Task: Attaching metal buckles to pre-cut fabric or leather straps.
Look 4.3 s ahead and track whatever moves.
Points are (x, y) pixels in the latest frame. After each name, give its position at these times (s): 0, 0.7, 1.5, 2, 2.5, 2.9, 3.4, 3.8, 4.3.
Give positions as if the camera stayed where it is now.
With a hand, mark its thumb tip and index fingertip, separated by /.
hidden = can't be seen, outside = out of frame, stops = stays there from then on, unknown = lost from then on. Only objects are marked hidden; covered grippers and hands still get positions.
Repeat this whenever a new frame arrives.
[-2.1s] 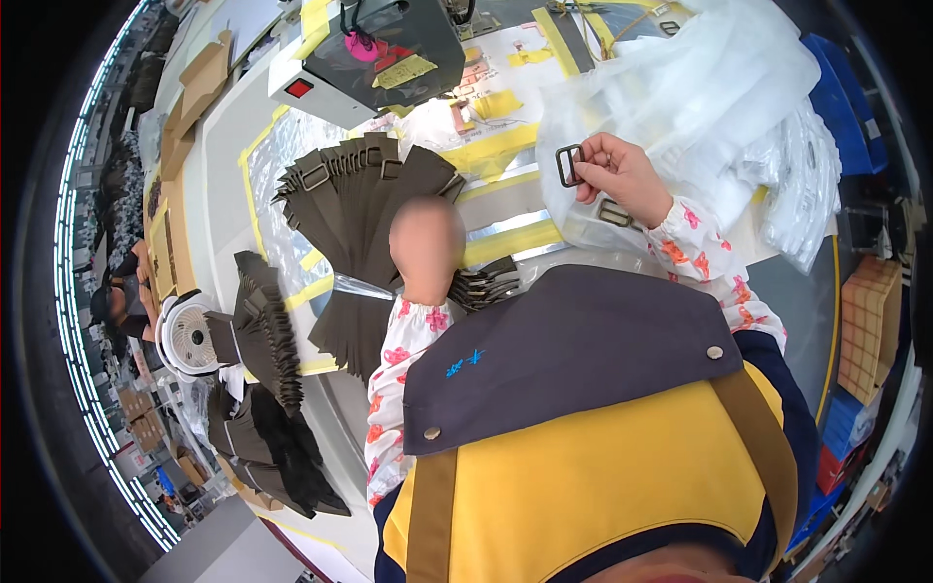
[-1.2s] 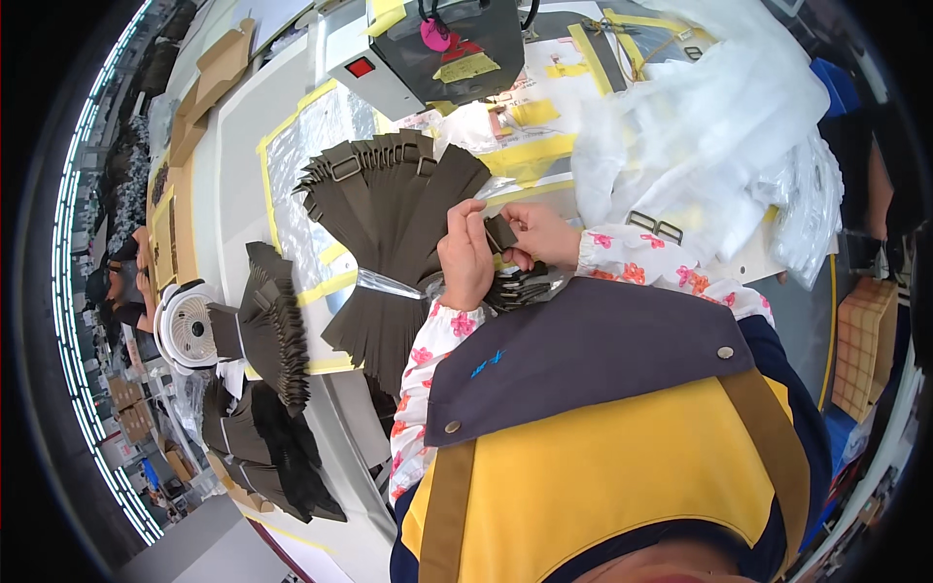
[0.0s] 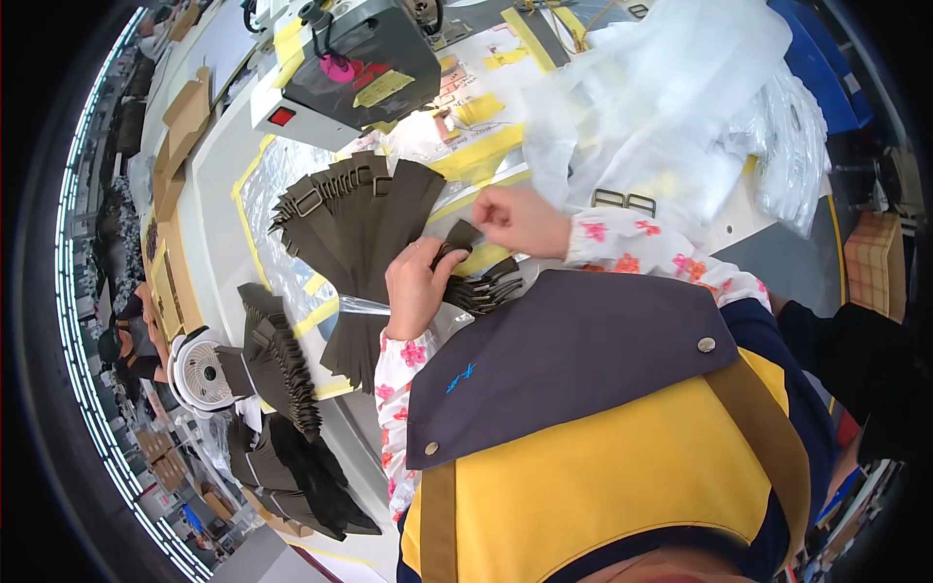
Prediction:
metal slider buckle: (641, 204) (626, 181) (461, 209) (442, 239) (428, 253) hidden hidden hidden hidden
metal slider buckle: (609, 198) (609, 198) (609, 198) (609, 198) (609, 198) (609, 198) (608, 200) (611, 203) (500, 177)
dark olive strap: (458, 240) (497, 275) hidden hidden hidden hidden hidden hidden hidden
dark olive strap: hidden (422, 185) (446, 227) (452, 243) (433, 258) (467, 237) (489, 264) stops
left hand: (459, 254)/(444, 249) (435, 222)/(421, 198) (428, 233)/(428, 227) (439, 246)/(436, 234) (430, 259)/(419, 261) (459, 252)/(451, 243) (443, 228)/(429, 200) (432, 215)/(421, 195) (428, 230)/(430, 197)
right hand: (484, 228)/(482, 221) (634, 183)/(639, 173) (463, 202)/(462, 206) (447, 229)/(449, 230) (443, 258)/(448, 251) (502, 223)/(502, 217) (618, 200)/(619, 188) (620, 200)/(623, 191) (508, 167)/(505, 174)

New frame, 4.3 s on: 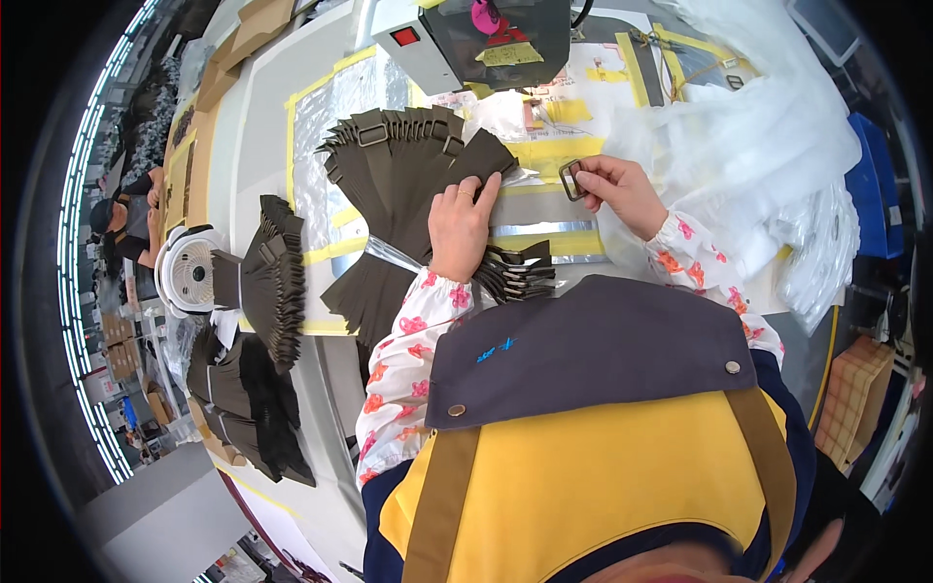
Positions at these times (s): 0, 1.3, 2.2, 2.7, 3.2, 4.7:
metal slider buckle: (573, 179) (539, 193) (477, 216) (473, 226) (476, 227) hidden
dark olive strap: (488, 159) (516, 199) (477, 226) (472, 236) (476, 237) (532, 253)
left hand: (481, 203)/(495, 173) (497, 200)/(501, 197) (478, 228)/(473, 227) (463, 229)/(457, 231) (470, 229)/(463, 230) (486, 198)/(490, 172)
right hand: (581, 173)/(574, 178) (540, 180)/(534, 182) (492, 219)/(495, 217) (480, 237)/(488, 232) (483, 238)/(487, 235) (645, 168)/(654, 162)

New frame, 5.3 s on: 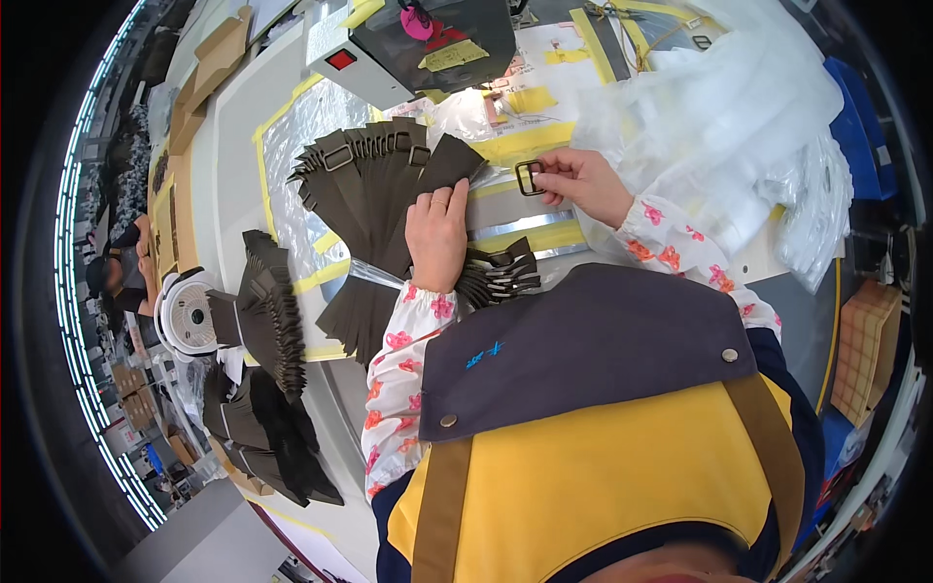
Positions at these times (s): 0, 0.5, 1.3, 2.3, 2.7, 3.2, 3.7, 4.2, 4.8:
metal slider buckle: (529, 178) (493, 191) (449, 229) (485, 214) stops
metal slider buckle: hidden hidden hidden hidden (581, 143) (591, 131) (494, 185) (472, 203) (447, 223)
dark olive strap: (456, 163) (478, 207) (450, 243) (498, 199) stops
dark olive strap: hidden hidden hidden hidden hidden (482, 184) (476, 203) (473, 213) (443, 232)
left hand: (455, 208)/(461, 184) (462, 207)/(462, 200) (442, 240)/(432, 241) (587, 207)/(602, 178) (525, 206)/(522, 175) (469, 216)/(462, 195) (460, 205)/(460, 200) (459, 209)/(461, 200) (446, 232)/(434, 233)
right hand: (539, 176)/(533, 170) (501, 185)/(493, 187) (459, 232)/(464, 231) (612, 154)/(604, 146) (582, 149)/(596, 140) (602, 131)/(608, 127) (507, 179)/(508, 177) (475, 212)/(473, 210) (459, 232)/(470, 227)

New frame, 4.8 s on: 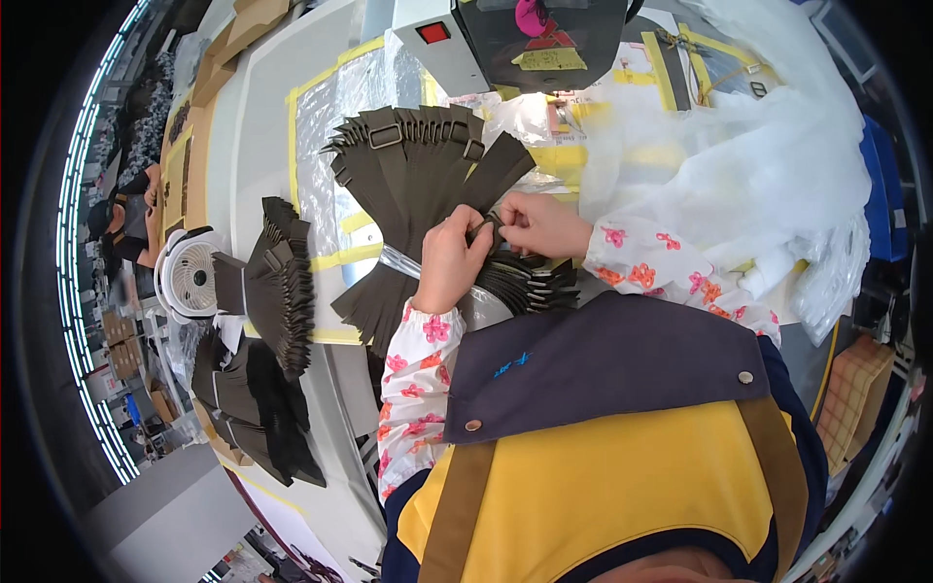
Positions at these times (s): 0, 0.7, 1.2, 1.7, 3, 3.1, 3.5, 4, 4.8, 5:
metal slider buckle: (493, 222) (526, 222) hidden hidden hidden hidden hidden (538, 261) stops
metal slider buckle: (757, 89) (757, 89) (757, 89) (757, 89) (757, 89) (757, 89) (749, 83) (755, 155) (657, 203) (632, 178)
dark olive strap: (490, 230) (545, 214) hidden hidden hidden hidden (563, 252) stops
white foam wrapping sheet: (736, 172) (736, 172) (740, 195) (767, 166) (799, 57) stops
left hand: (491, 230)/(478, 229) (525, 222)/(518, 206) (674, 237)/(645, 148) (660, 249)/(669, 199) (757, 98)/(766, 91) (752, 144)/(761, 133) (644, 348)/(639, 324) (527, 279)/(525, 255) (518, 210)/(513, 178) (512, 204)/(508, 173)
right hand: (503, 232)/(514, 229) (563, 224)/(568, 214) (825, 189)/(794, 113) (841, 145)/(841, 134) (836, 98)/(832, 88) (804, 94)/(801, 87) (753, 91)/(752, 83) (761, 156)/(755, 152) (659, 203)/(652, 190) (630, 183)/(626, 183)

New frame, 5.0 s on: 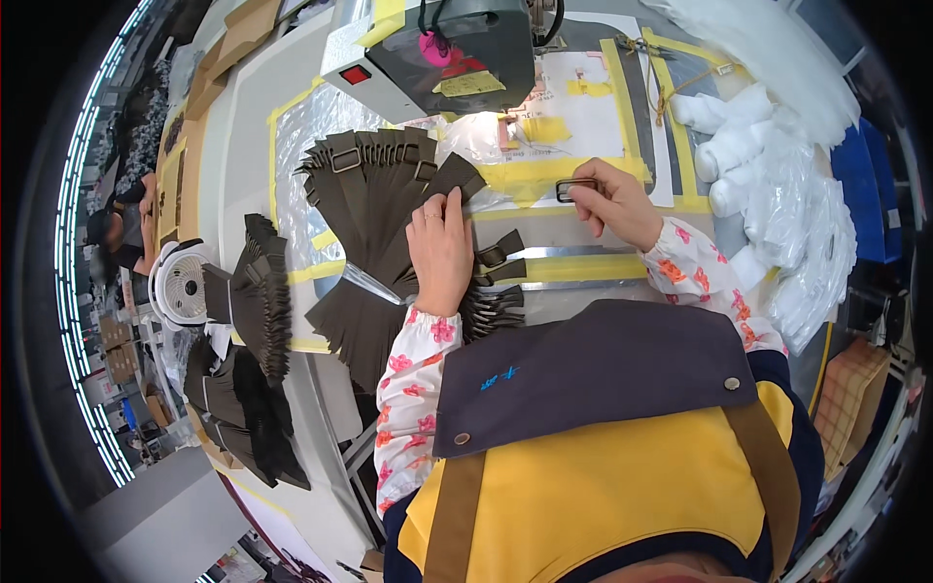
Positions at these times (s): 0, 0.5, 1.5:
metal slider buckle: (577, 189) (548, 192) hidden
dark olive strap: (459, 178) (473, 204) (465, 224)
left hand: (462, 221)/(456, 191) (457, 210)/(458, 199) (462, 226)/(464, 213)
right hand: (576, 195)/(573, 195) (554, 197)/(543, 186) (473, 223)/(467, 220)

